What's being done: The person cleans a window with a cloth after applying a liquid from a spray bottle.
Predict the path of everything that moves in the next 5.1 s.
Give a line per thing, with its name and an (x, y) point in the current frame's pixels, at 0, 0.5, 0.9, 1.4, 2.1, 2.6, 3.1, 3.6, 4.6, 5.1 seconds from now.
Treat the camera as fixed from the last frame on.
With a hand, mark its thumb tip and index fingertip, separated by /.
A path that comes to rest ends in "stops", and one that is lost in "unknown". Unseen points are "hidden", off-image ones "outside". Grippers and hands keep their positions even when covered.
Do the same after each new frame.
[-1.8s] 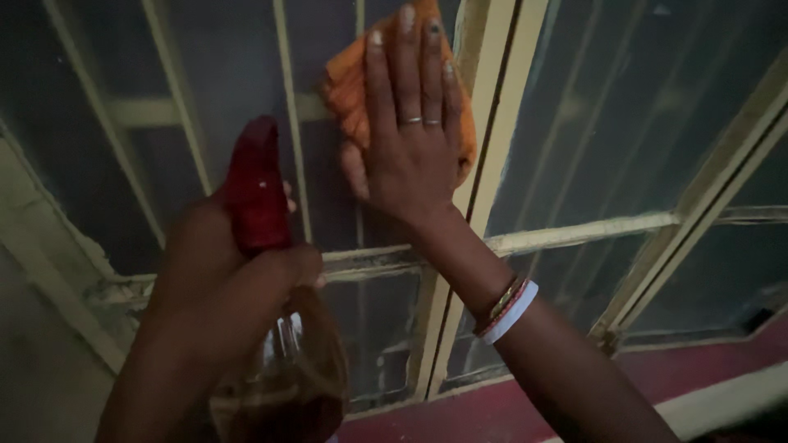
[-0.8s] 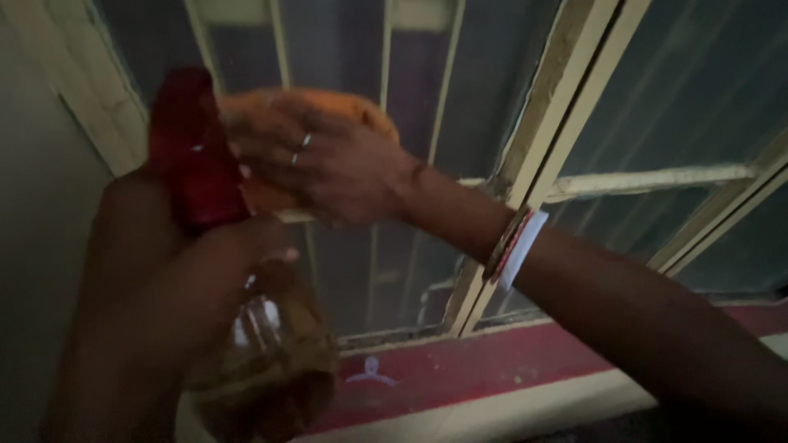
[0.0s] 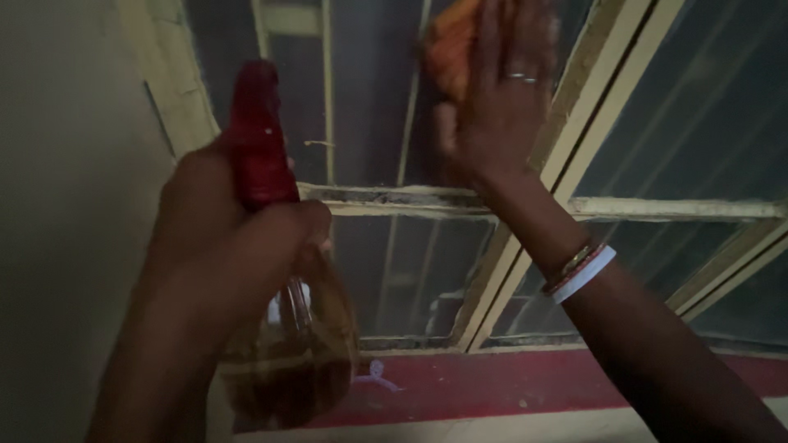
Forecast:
clear spray bottle with red trigger: (286, 265) (276, 286) (287, 294) (279, 298) (290, 297) (302, 294) (305, 288) (308, 281) (291, 292) (293, 284)
orange cloth: (483, 52) (319, 97) (334, 110) (494, 72) (512, 106) (510, 107) (504, 98) (495, 90) (472, 94) (528, 79)
left hand: (315, 224)/(296, 202) (301, 237)/(277, 165) (312, 246)/(299, 199) (301, 257)/(286, 227) (319, 260)/(303, 232) (325, 262)/(312, 235) (327, 253)/(311, 219) (327, 243)/(316, 191) (318, 247)/(306, 217) (316, 246)/(305, 210)
right hand: (457, 106)/(498, 21) (293, 163)/(260, 76) (311, 172)/(275, 98) (477, 123)/(490, 43) (502, 134)/(521, 59) (489, 130)/(525, 63) (475, 147)/(518, 76) (468, 131)/(509, 63) (456, 123)/(484, 58) (508, 129)/(548, 61)

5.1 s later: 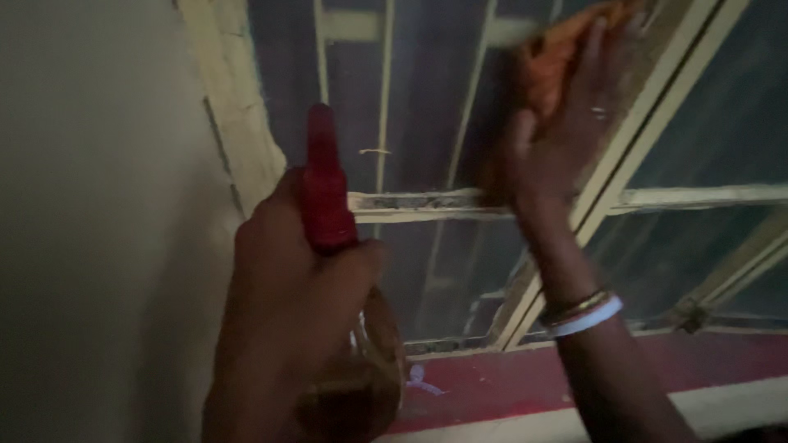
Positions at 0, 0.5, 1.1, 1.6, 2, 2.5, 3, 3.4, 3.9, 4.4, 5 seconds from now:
orange cloth: (569, 74) (533, 86) (555, 66) (523, 68) (386, 65) (429, 73) (399, 137) (428, 63) (453, 48) (388, 169) (359, 143)
left hand: (367, 257)/(352, 221) (362, 252)/(345, 206) (365, 257)/(349, 203) (373, 260)/(353, 226) (357, 249)/(329, 216) (356, 236)/(335, 195) (355, 238)/(334, 200) (357, 248)/(336, 202) (359, 250)/(342, 202) (350, 260)/(329, 212) (359, 253)/(337, 210)
right hand: (546, 125)/(593, 54) (519, 126)/(532, 52) (531, 116)/(550, 36) (498, 104)/(539, 28) (365, 115)/(339, 29) (424, 118)/(369, 66) (389, 182)/(339, 132) (411, 105)/(385, 40) (434, 106)/(402, 29) (378, 207)/(329, 176) (338, 197)/(310, 155)

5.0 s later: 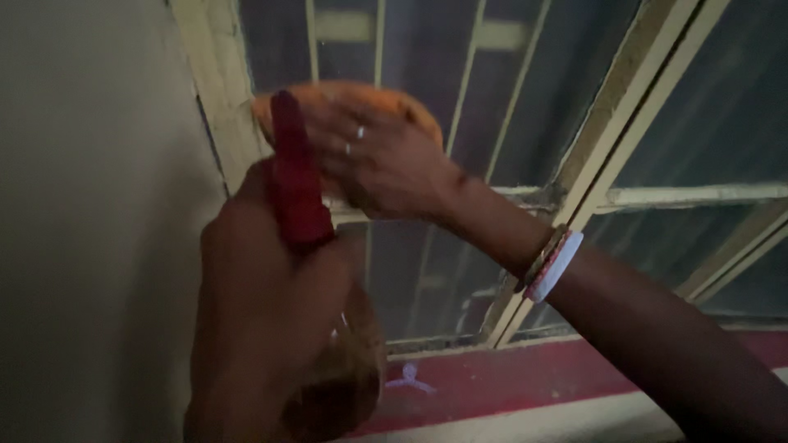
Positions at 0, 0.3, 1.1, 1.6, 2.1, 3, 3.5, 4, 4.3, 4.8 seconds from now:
clear spray bottle with red trigger: (327, 289) (327, 291) (312, 285) (349, 291) (348, 291) (351, 287) (338, 293) (350, 288) stops
orange cloth: (347, 133) (396, 143) (381, 148) (365, 122) (516, 8) (439, 31) (487, 97) (415, 122) (550, 46) (416, 135)
left hand: (346, 246)/(323, 201) (344, 244)/(323, 202) (330, 250)/(303, 194) (368, 245)/(350, 173) (360, 256)/(345, 198) (367, 249)/(345, 198) (351, 247)/(336, 200) (367, 236)/(355, 185) (369, 253)/(345, 186) (366, 238)/(350, 192)
right hand: (326, 189)/(296, 145) (392, 188)/(344, 163) (387, 192)/(330, 183) (359, 177)/(314, 135) (499, 46)/outside (414, 71)/(392, 17) (456, 141)/(439, 89) (400, 166)/(358, 113) (533, 80)/(522, 17) (404, 192)/(360, 131)

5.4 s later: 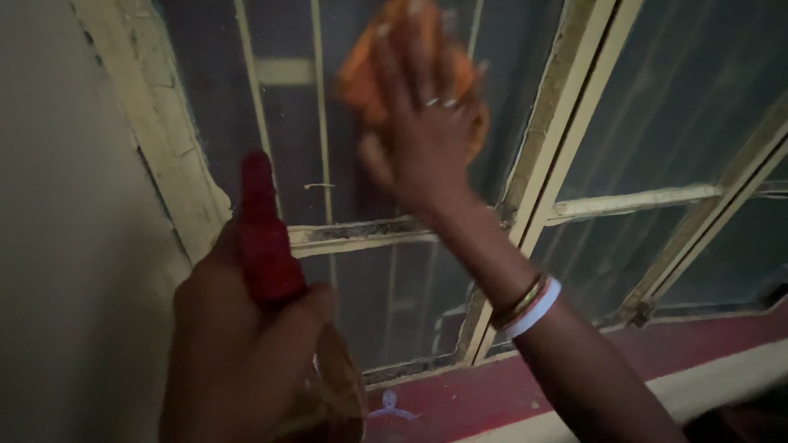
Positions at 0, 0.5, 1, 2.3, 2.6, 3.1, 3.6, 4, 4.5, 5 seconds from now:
clear spray bottle with red trigger: (305, 338) (298, 335) (296, 334) (324, 339) (307, 329) (305, 331) (308, 324) (317, 333) (320, 337) (322, 329)
orange cloth: (410, 84) (475, 94) (388, 169) (408, 55) (363, 185) (323, 65) (390, 109) (360, 138) (466, 52) (417, 184)
left hand: (319, 296)/(297, 253) (317, 296)/(294, 251) (314, 293)/(290, 255) (339, 299)/(313, 224) (323, 303)/(305, 247) (318, 304)/(260, 197) (324, 291)/(307, 230) (331, 301)/(310, 238) (331, 299)/(311, 226) (342, 291)/(326, 252)
right hand: (377, 133)/(382, 44) (462, 135)/(457, 64) (376, 221)/(335, 166) (406, 111)/(344, 47) (347, 237)/(293, 191) (331, 138)/(261, 63) (389, 157)/(340, 109) (352, 191)/(303, 136) (456, 100)/(422, 33) (418, 226)/(370, 194)

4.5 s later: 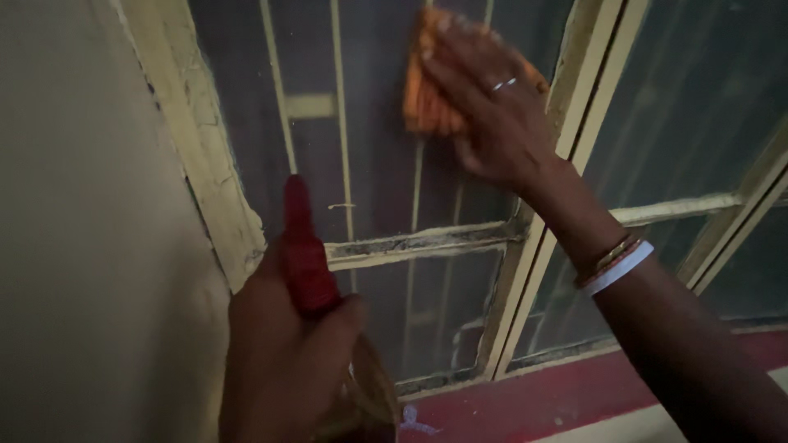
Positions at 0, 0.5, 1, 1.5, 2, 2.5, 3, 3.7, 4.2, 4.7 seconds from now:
clear spray bottle with red trigger: (342, 345) (343, 337) (346, 341) (344, 346) (335, 342) (336, 349) (333, 341) (334, 337) (349, 342) (357, 353)
orange cloth: (470, 76) (428, 198) (432, 173) (452, 80) (402, 216) (402, 97) (461, 116) (412, 180) (380, 186) (493, 130)
left hand: (352, 309)/(331, 241) (361, 301)/(345, 265) (363, 306)/(345, 274) (364, 310)/(346, 273) (352, 303)/(339, 264) (349, 311)/(324, 262) (352, 299)/(331, 271) (353, 303)/(329, 267) (369, 304)/(349, 269) (371, 319)/(339, 249)
right hand: (462, 120)/(430, 61) (430, 239)/(384, 210) (421, 236)/(378, 179) (446, 118)/(405, 53) (402, 251)/(346, 230) (387, 158)/(359, 95) (458, 154)/(412, 112) (406, 222)/(365, 197) (388, 225)/(338, 196) (485, 151)/(474, 107)

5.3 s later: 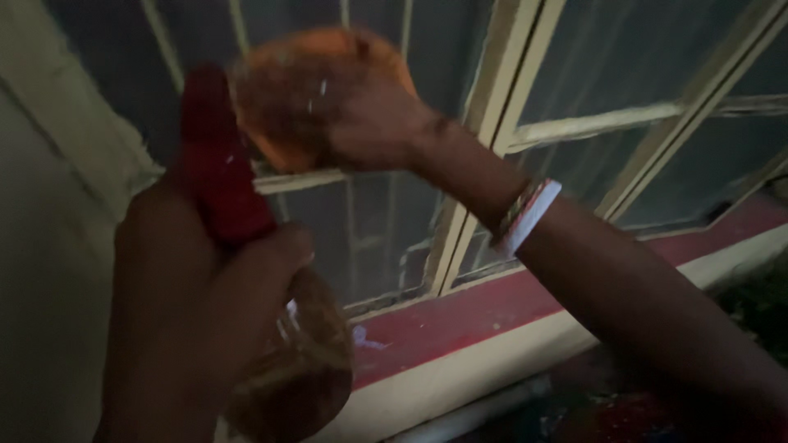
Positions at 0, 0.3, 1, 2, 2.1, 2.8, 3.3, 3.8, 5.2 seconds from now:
clear spray bottle with red trigger: (268, 273) (268, 297) (258, 302) (312, 178) (327, 175) (366, 176) (320, 155) (317, 164) (60, 243)
orange cloth: (320, 98) (338, 9) (348, 48) outside outside outside (426, 90) outside (184, 87)
left hand: (299, 244)/(269, 206) (292, 266)/(223, 125) (279, 273)/(247, 193) (374, 146)/(336, 67) (386, 131)/(353, 72) (418, 149)/(391, 85) (363, 129)/(343, 101) (360, 127)/(335, 87) (134, 176)/(105, 118)
right hand: (299, 135)/(240, 104) (342, 38)/outside (351, 93)/(289, 51) outside outside outside (393, 141)/(375, 64) outside (156, 153)/(55, 89)

